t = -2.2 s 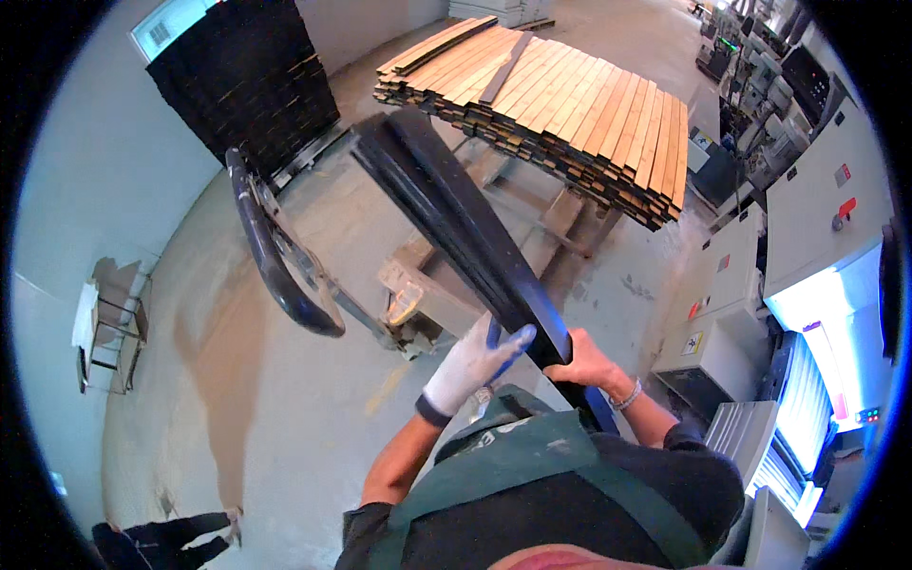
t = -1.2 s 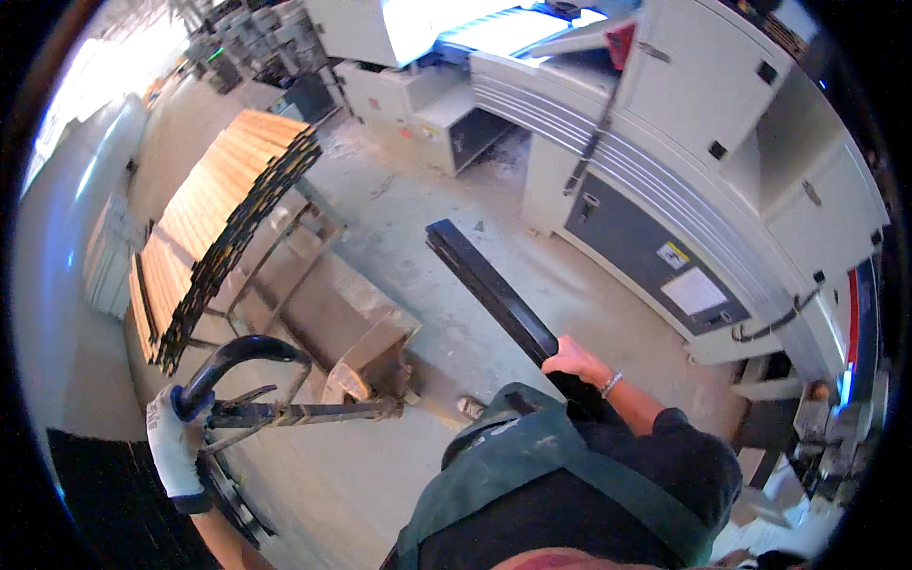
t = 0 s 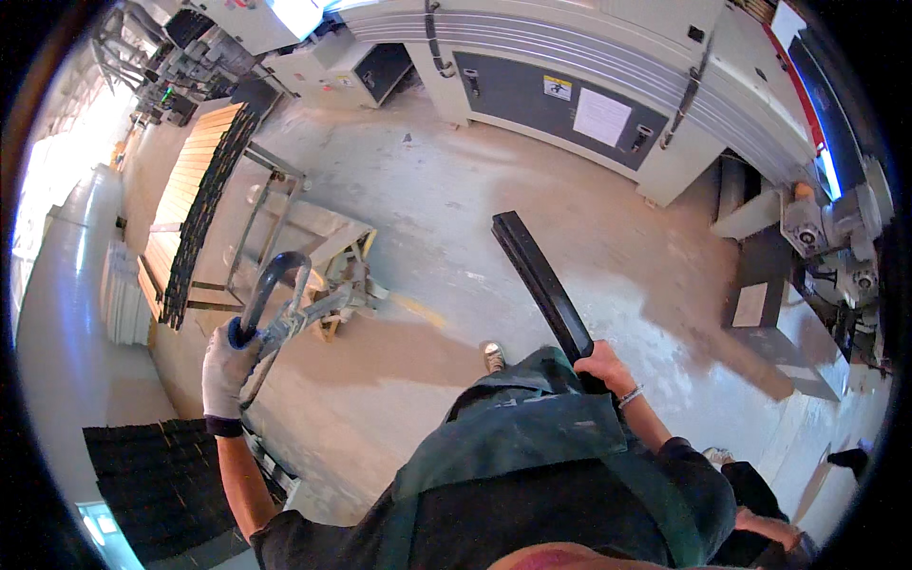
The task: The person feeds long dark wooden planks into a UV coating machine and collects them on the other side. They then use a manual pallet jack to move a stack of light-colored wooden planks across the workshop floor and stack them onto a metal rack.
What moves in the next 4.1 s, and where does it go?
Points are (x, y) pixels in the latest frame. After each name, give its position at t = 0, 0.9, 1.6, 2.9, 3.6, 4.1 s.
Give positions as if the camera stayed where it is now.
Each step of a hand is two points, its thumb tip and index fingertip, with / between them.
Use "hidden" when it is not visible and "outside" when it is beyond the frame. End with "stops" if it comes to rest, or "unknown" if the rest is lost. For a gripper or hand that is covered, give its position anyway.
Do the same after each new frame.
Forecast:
bundle of long dark planks: (559, 311) (678, 390) (694, 484) (760, 501) (778, 526) (800, 514)
manual pallet jack: (339, 285) (390, 317) (431, 366) (618, 469) (707, 510) (754, 518)
metal rack stacked with light planks: (197, 207) (267, 245) (346, 329) (763, 527) hidden hidden
left hand: (257, 338)/(246, 331) (378, 415)/(352, 406) (448, 478)/(414, 465) (694, 544)/(690, 557) (775, 551)/(770, 556) unknown
right hand: (577, 367)/(583, 363) (672, 438)/(674, 429) (679, 510)/(680, 510) (750, 516)/(748, 517) (769, 540)/(767, 541) (790, 531)/(789, 531)

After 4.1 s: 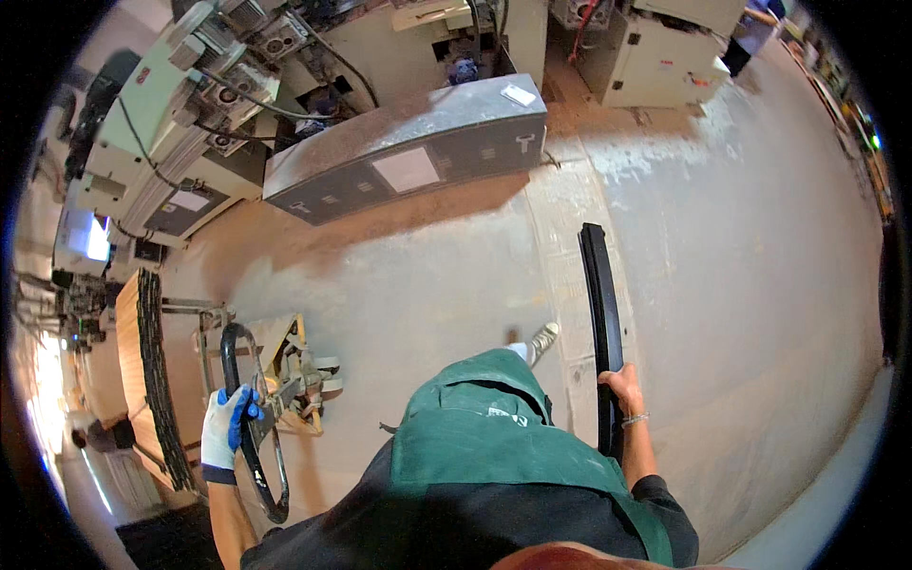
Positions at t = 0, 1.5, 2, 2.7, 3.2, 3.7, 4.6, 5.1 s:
bundle of long dark planks: (607, 335) (785, 231) (805, 226) (833, 223) (832, 199) (839, 202) (850, 185) (847, 172)
manual pallet jack: (292, 378) (585, 317) (674, 286) (761, 274) (782, 260) (803, 261) (836, 237) (847, 208)
metal rack stacked with light planks: (147, 378) (768, 232) (838, 202) (876, 220) (879, 216) hidden hidden hidden
left hand: (243, 386)/(251, 396) (763, 257)/(761, 277) (812, 240)/(809, 252) (847, 224)/(847, 233) (856, 229)/(855, 236) (869, 235)/(868, 241) unknown
right hand: (602, 378)/(609, 376) (793, 266)/(795, 269) (813, 257)/(813, 260) (838, 241)/(838, 243) (839, 219)/(839, 220) (847, 224)/(848, 224) (857, 201)/(857, 200) (854, 183)/(852, 182)

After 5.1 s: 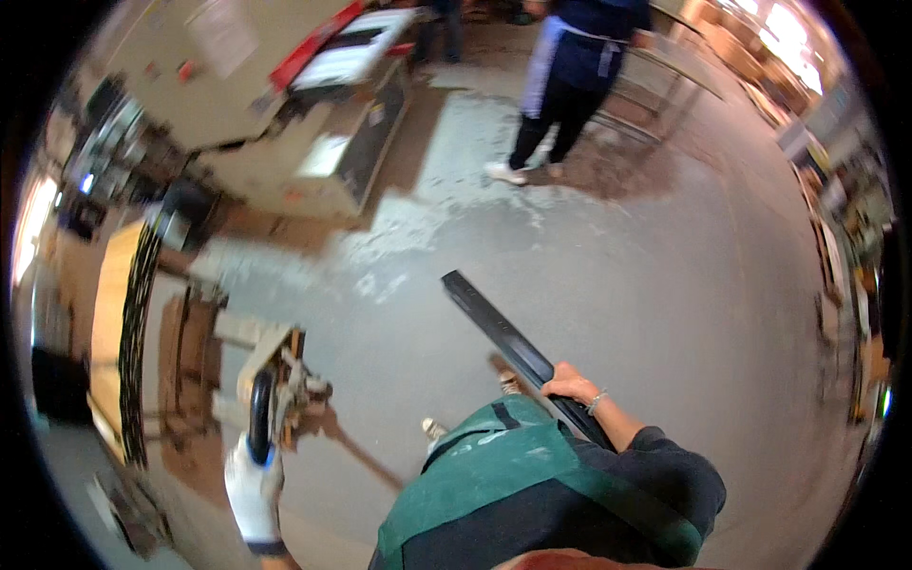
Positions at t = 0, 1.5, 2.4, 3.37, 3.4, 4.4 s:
bundle of long dark planks: (524, 359) (518, 124) (511, 76) (509, 56) (504, 55) (478, 41)
manual pallet jack: (285, 382) (293, 269) (329, 331) stops
metal rack stacked with light planks: (123, 339) (124, 266) (142, 246) stops
left hand: (277, 450)/(260, 442) (70, 302)/(56, 291) (144, 74)/(137, 54) (515, 63)/(525, 64) (513, 63)/(523, 64) (472, 42)/(480, 43)
right hand: (543, 391)/(554, 387) (548, 146)/(559, 151) (543, 87)/(549, 91) (578, 75)/(575, 79) (586, 80)/(584, 85) (573, 64)/(575, 71)

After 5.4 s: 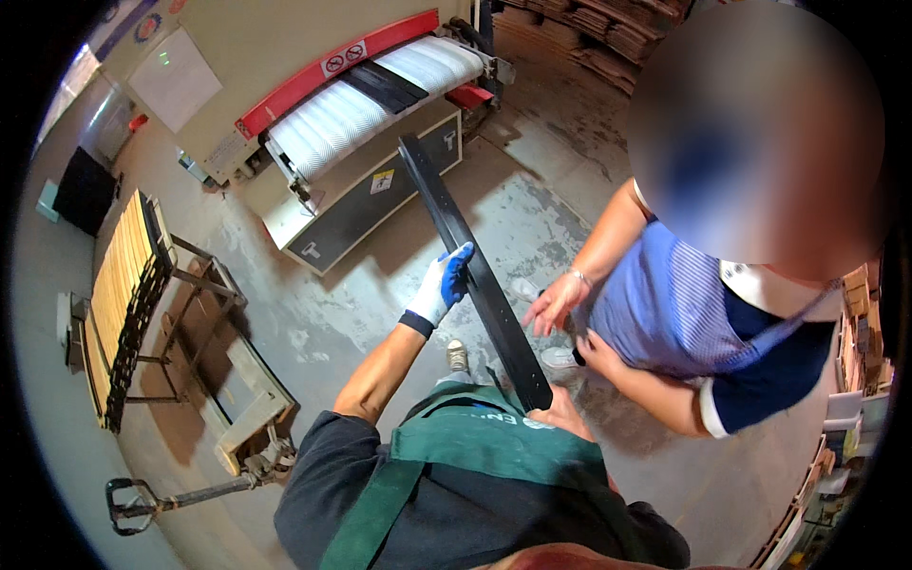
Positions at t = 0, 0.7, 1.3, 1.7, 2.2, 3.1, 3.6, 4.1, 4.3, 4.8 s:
bundle of long dark planks: (477, 274) (432, 208) (387, 209) (394, 196) (397, 180) (377, 154) (368, 148) (363, 139) (337, 124) (337, 124)
left hand: (465, 242)/(470, 255) (422, 195)/(425, 195) (438, 295)/(450, 293) (440, 277)/(452, 277) (428, 253)/(436, 251) (384, 216)/(396, 210) (368, 196)/(381, 191) (349, 217)/(361, 215) (356, 324)/(368, 315) (313, 480)/(322, 464)
right hand: (531, 414)/(527, 390) (476, 323)/(471, 314) (453, 323)/(450, 312) (457, 295)/(456, 285) (463, 256)/(462, 249) (450, 193)/(450, 194) (442, 163)/(433, 172) (448, 131)/(432, 153) (482, 181)/(474, 191) (270, 411)/(274, 416)

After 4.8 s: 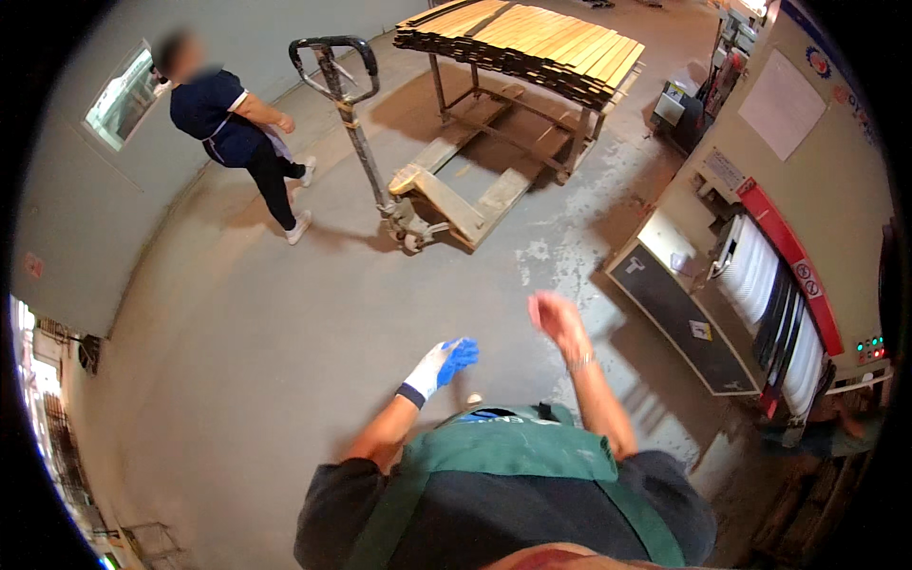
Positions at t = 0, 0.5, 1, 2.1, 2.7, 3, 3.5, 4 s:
manual pallet jack: (416, 207) (393, 178) (357, 165) (273, 226) (235, 195) (223, 168) (223, 135) (214, 97)
metal rack stacked with light planks: (520, 46) (520, 46) (443, 29) (292, 80) (258, 62) (252, 49) (263, 26) outside
left hand: (459, 338)/(474, 343) (327, 255)/(342, 250) (263, 181)/(274, 178) (225, 284)/(221, 284) (190, 287)/(188, 276) (165, 262)/(169, 250) (152, 216)/(158, 208) (133, 164)/(139, 160)
right hand: (544, 294)/(537, 297) (339, 70)/(348, 46) (318, 68)/(319, 68) (299, 314)/(298, 313) (272, 321)/(267, 316) (236, 303)/(227, 298) (210, 266)/(202, 257) (170, 216)/(163, 206)

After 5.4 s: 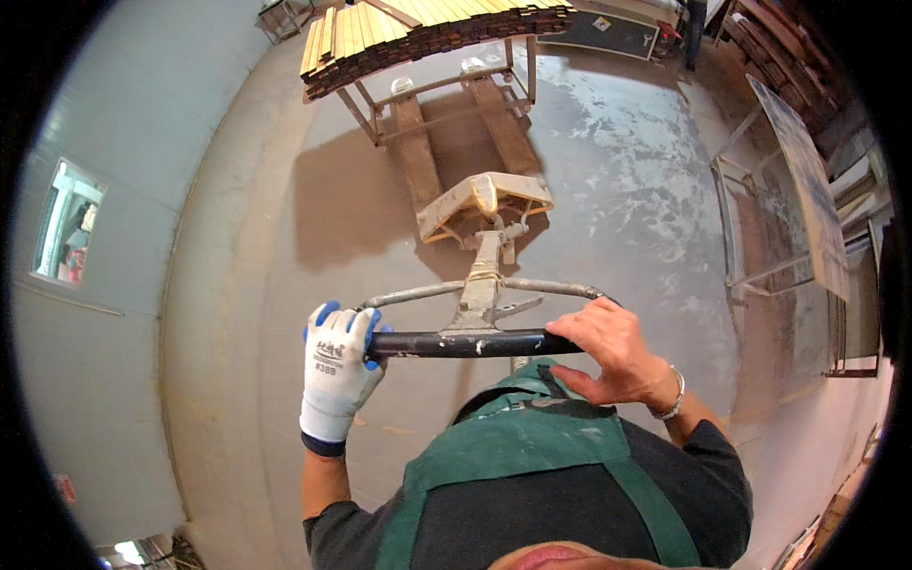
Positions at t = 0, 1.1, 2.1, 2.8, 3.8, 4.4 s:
manual pallet jack: (484, 214) (394, 60) (353, 108) (392, 163) (422, 187) (433, 190)
metal rack stacked with light planks: (428, 31) outside outside (391, 5) (420, 8) (428, 11)
left hand: (379, 337)/(375, 313) (271, 56)/(264, 36) (249, 220)/(230, 226) (296, 312)/(269, 317) (304, 305)/(292, 307) (315, 316)/(309, 320)
right hand: (561, 365)/(554, 330) (400, 22)/(403, 8) (336, 39)/(340, 33) (295, 104)/(304, 97) (311, 110)/(313, 94) (333, 123)/(332, 114)

